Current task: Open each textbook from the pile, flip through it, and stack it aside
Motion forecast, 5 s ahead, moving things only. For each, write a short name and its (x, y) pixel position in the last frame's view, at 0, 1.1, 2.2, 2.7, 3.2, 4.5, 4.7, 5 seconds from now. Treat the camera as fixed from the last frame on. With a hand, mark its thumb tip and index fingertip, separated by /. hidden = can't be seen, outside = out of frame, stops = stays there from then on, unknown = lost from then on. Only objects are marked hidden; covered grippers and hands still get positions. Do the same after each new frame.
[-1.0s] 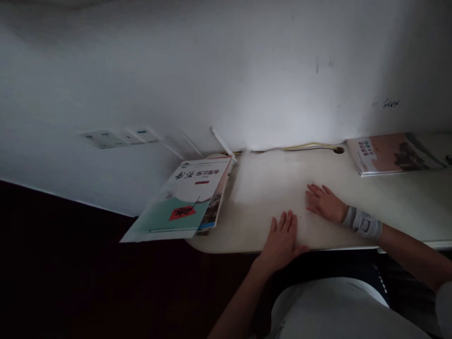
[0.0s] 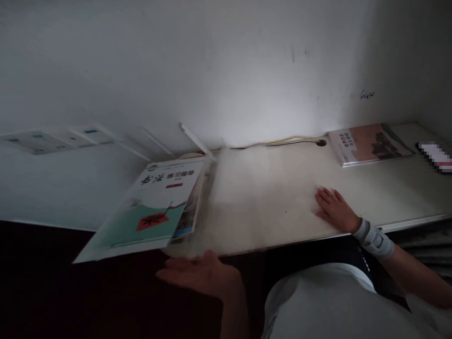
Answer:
green and white calligraphy textbook: (153, 203) (153, 203) (156, 203) (230, 169) (295, 193) (299, 198) (308, 197) (295, 200)
clear plastic book cover: (272, 196) (280, 192) (237, 182) stops
left hand: (210, 250)/(160, 263) (302, 233)/(296, 214) (173, 208)/(178, 209) (204, 170)/(203, 183) (297, 188)/(295, 198) (245, 204)/(248, 203) (249, 211)/(249, 208) (253, 210)/(246, 196)
right hand: (317, 211)/(314, 197) (353, 190)/(353, 180) (317, 218)/(312, 204) (304, 232)/(298, 214) (319, 206)/(313, 187) (348, 180)/(352, 184) (349, 175)/(354, 182) (329, 179)/(330, 187)

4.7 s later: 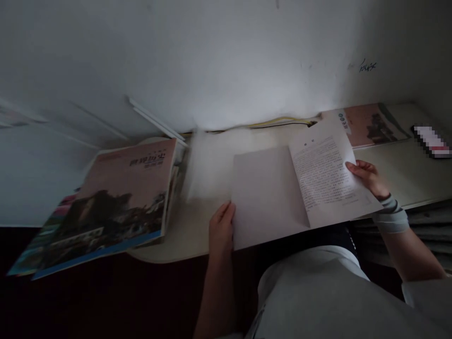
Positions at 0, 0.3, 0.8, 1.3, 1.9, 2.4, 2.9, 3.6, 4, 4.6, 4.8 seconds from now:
green and white calligraphy textbook: (299, 186) (287, 189) (281, 195) (270, 189) (278, 189) (284, 187) (281, 185) (272, 188) stops
left hand: (234, 204)/(234, 200) (238, 204)/(228, 188) (292, 213)/(286, 193) (263, 223)/(246, 207) (316, 214)/(320, 202) (325, 214)/(328, 200) (306, 218)/(315, 203) (302, 219)/(308, 205) (302, 218)/(307, 205) (315, 213)/(323, 201) (315, 212)/(324, 200)
right hand: (346, 164)/(349, 171) (324, 169)/(324, 177) (334, 185)/(330, 171) (323, 209)/(329, 189) (333, 202)/(328, 189) (335, 201)/(332, 186) (332, 203)/(330, 188) (329, 205)/(324, 197) (331, 202)/(330, 207) stops

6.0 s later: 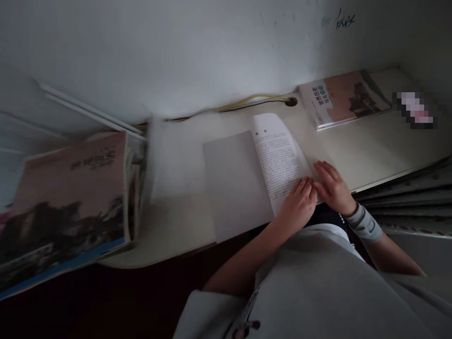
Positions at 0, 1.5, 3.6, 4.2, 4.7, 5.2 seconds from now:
left hand: (313, 198)/(315, 186) (277, 171)/(270, 148) (244, 130)/(243, 122) (264, 131)/(261, 121) (270, 140)/(268, 123) (263, 138)/(258, 120)
right hand: (316, 182)/(313, 167) (314, 182)/(313, 165) (281, 222)/(266, 191) (291, 202)/(276, 189) (293, 198)/(281, 184) (296, 196)/(286, 185)

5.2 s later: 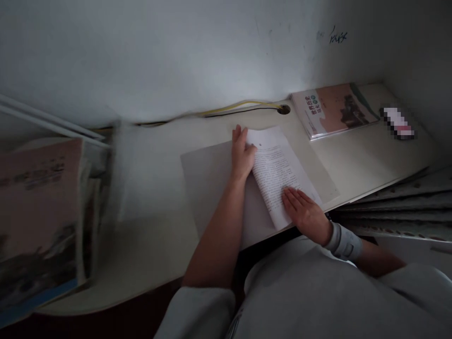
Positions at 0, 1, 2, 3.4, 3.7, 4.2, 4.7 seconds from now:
left hand: (255, 147)/(251, 128) (262, 143)/(253, 125) (264, 149)/(261, 127) (272, 149)/(266, 136) (268, 153)/(267, 137) (272, 152)/(267, 132) (269, 152)/(267, 132)
right hand: (292, 209)/(281, 197) (289, 209)/(281, 194) (284, 217)/(276, 202) (290, 220)/(277, 206) (288, 219)/(276, 206) (294, 213)/(286, 199) (287, 220)/(278, 206)

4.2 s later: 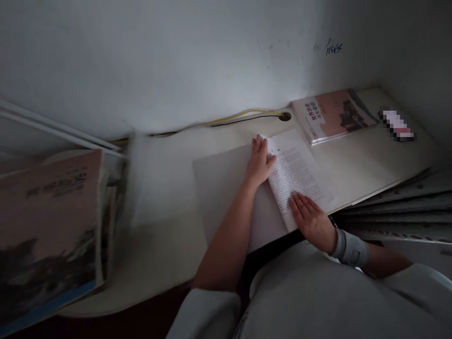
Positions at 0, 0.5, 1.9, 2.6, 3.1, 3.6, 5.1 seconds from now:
left hand: (275, 157)/(270, 138) (272, 157)/(270, 138) (283, 152)/(273, 141) (274, 139)/(273, 140) (278, 136)/(279, 139) (306, 224)/(309, 205) (310, 223)/(309, 209)
right hand: (298, 216)/(290, 202) (291, 222)/(282, 209) (317, 154)/(315, 149) (315, 155)/(314, 155) (316, 155)/(314, 153) (316, 154)/(314, 153) (321, 157)/(323, 164)

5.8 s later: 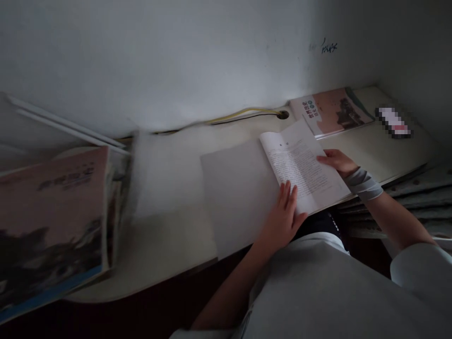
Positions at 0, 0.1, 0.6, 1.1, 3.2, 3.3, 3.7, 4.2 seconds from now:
green and white calligraphy textbook: (271, 181) (272, 181) (260, 190) (284, 187) (270, 199) (265, 200) (251, 207) (247, 208)
left hand: (305, 217)/(296, 187) (306, 224)/(289, 188) (221, 210)/(205, 195) (220, 213)/(218, 202) (220, 187)/(253, 185) (204, 193)/(241, 186) (156, 228)/(185, 213) (199, 224)/(197, 212)
right hand: (316, 158)/(314, 159) (316, 157)/(313, 158) (305, 134)/(303, 132) (330, 166)/(330, 166) (298, 166)/(284, 158) (270, 191)/(265, 174) (252, 213)/(245, 189) (257, 195)/(254, 178)

